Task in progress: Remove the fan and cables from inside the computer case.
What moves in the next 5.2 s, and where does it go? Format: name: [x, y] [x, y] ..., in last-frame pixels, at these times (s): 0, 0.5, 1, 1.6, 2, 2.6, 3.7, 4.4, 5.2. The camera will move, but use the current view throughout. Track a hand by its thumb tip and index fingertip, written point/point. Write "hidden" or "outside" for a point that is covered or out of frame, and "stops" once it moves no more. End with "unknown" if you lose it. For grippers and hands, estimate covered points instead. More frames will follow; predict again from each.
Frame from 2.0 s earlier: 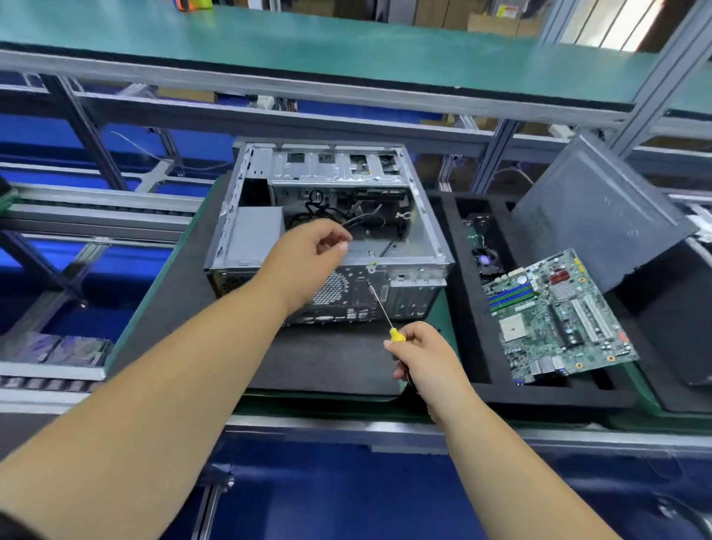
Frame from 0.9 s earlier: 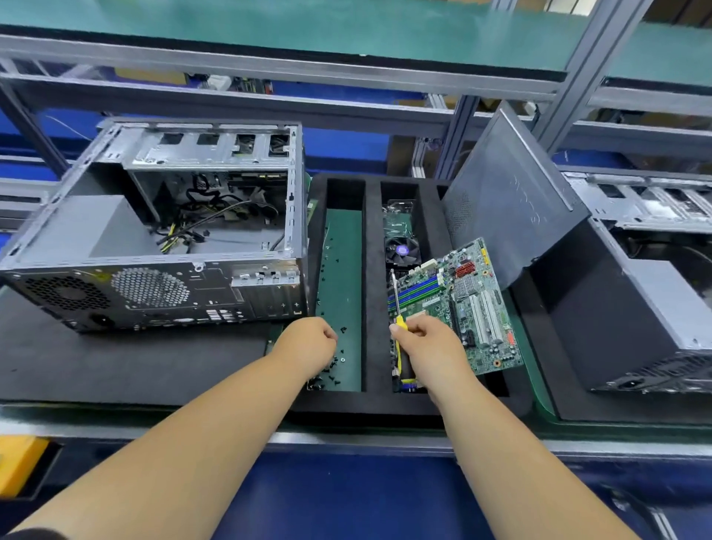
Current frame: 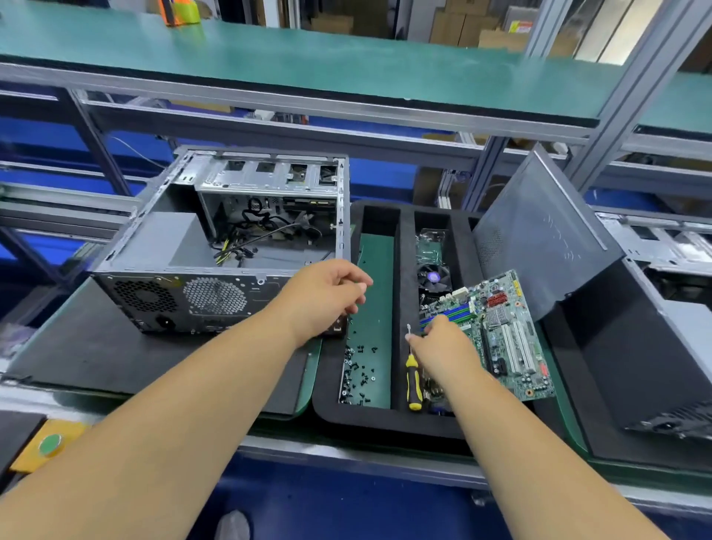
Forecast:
black case fan: hidden hidden hidden hidden [269, 279] [266, 226] [391, 204] [440, 263] [430, 269]
left hand: [358, 285]/[372, 282] [266, 230]/[267, 219] [206, 209]/[211, 210] [214, 214]/[220, 216] [222, 210]/[226, 211] [258, 253]/[263, 216] [415, 176]/[399, 193] [383, 202]/[376, 186] [345, 213]/[346, 192]
right hand: [408, 332]/[428, 331] [319, 231]/[317, 235] [272, 252]/[275, 257] [293, 287]/[287, 295] [282, 242]/[280, 247] [266, 155]/[261, 167] [397, 182]/[416, 173] [460, 262]/[466, 255] [423, 260]/[435, 261]

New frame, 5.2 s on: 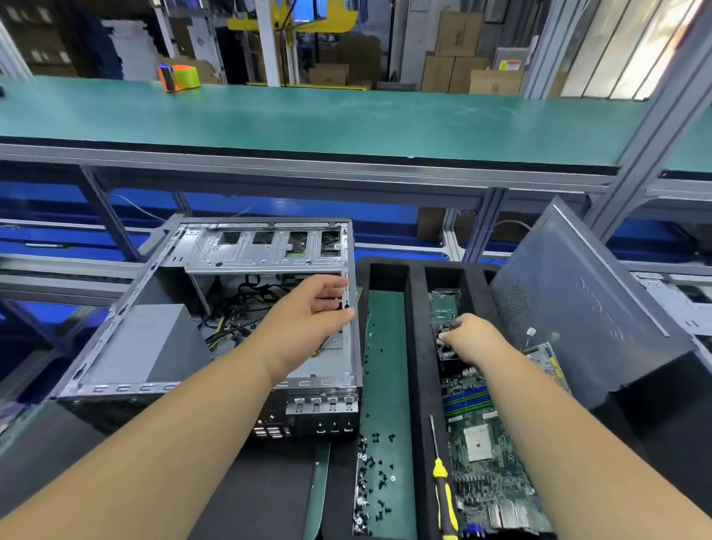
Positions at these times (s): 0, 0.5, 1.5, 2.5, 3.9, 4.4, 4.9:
open computer case: [234, 326] [233, 329] [218, 338] [234, 334] stops
black data cable: hidden hidden hidden [235, 308] [276, 288] [258, 291] [269, 277]
left hand: [351, 307]/[351, 280] [177, 342]/[177, 310] [99, 353]/[108, 316] [105, 323]/[113, 292] [259, 328]/[264, 305] [260, 331]/[263, 332] [264, 298]/[263, 306]
right hand: [442, 334]/[454, 332] [265, 382]/[280, 349] [249, 359]/[263, 383] [231, 308]/[236, 304] [264, 290]/[255, 268] [244, 291]/[238, 276] [239, 263]/[230, 252]

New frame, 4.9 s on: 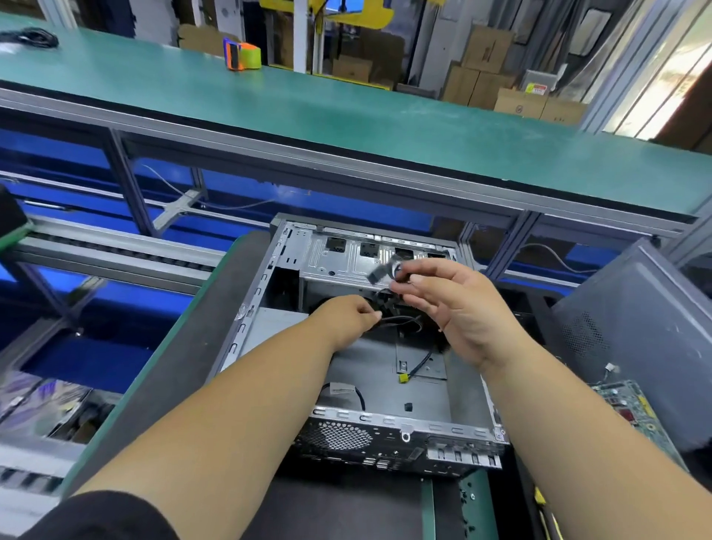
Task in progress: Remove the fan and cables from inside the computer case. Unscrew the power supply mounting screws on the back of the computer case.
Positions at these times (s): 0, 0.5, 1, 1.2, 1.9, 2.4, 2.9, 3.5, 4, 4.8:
yellow and black screwdriver: [542, 501] [542, 501] [542, 501] [542, 501] [542, 501] [542, 501] [542, 501] [547, 480] [497, 407] [493, 409]
open computer case: [365, 345] [365, 345] [365, 345] [365, 345] [365, 345] [365, 345] [365, 345] [365, 345] [355, 356] [366, 351]
black data cable: [389, 289] [391, 309] [429, 308] [466, 303] [556, 348] [562, 369] stops
left hand: [382, 311]/[374, 317] [368, 303]/[374, 301] [410, 323]/[416, 310] [436, 304]/[446, 291] [489, 339]/[505, 344] [504, 353]/[519, 358] [548, 388]/[565, 396] [468, 394]/[485, 406] [285, 350]/[295, 337] [299, 357]/[299, 327]
right hand: [409, 282]/[403, 270] [403, 310]/[411, 324] [428, 281]/[428, 292] [483, 285]/[485, 281] [573, 371]/[570, 365] [558, 397]/[560, 383] [522, 478]/[539, 452] [543, 445]/[545, 441] [454, 389]/[468, 401] [451, 424]/[454, 403]

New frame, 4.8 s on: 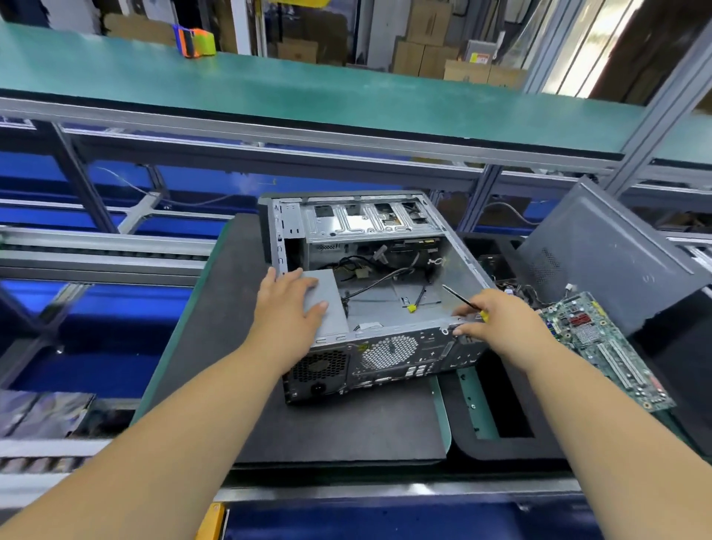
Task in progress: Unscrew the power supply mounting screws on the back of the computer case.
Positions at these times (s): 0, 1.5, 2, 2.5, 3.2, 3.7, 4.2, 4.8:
yellow and black screwdriver: [483, 314] [405, 400] [398, 405] [393, 408] [388, 386] [397, 416] [390, 394] [388, 388]
left hand: [320, 298]/[315, 277] [365, 363]/[370, 320] [370, 346]/[371, 322] stops
right hand: [452, 334]/[452, 318] [405, 398]/[402, 397] [396, 398]/[389, 403] [393, 387]/[372, 405] [384, 389]/[390, 392] [387, 388]/[386, 420] [385, 389]/[387, 422] [386, 396]/[394, 396]

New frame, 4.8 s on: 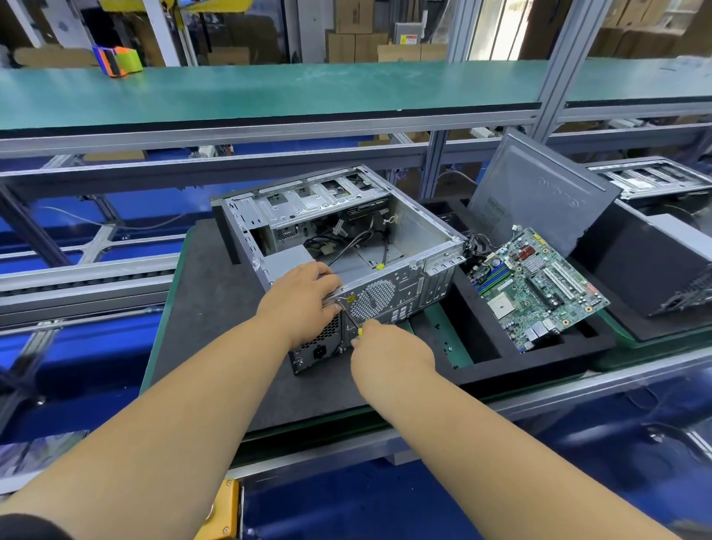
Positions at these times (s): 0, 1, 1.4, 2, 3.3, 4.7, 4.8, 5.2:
right hand: [360, 339]/[368, 339] [362, 331]/[373, 342] [359, 330]/[370, 344] [362, 329]/[359, 342] [361, 326]/[357, 345] [369, 325]/[376, 340] [366, 329]/[374, 327] [366, 316]/[368, 343]

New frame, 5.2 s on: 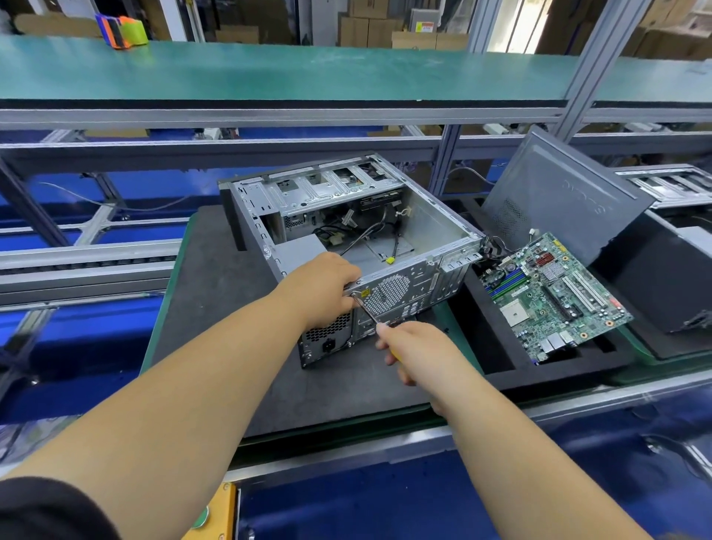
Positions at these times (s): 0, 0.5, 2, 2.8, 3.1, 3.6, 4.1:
right hand: [381, 323]/[383, 351] [383, 324]/[385, 343] [370, 326]/[380, 351] [381, 334]/[391, 338] [394, 321]/[378, 333] [387, 329]/[391, 341] [391, 318]/[378, 347]

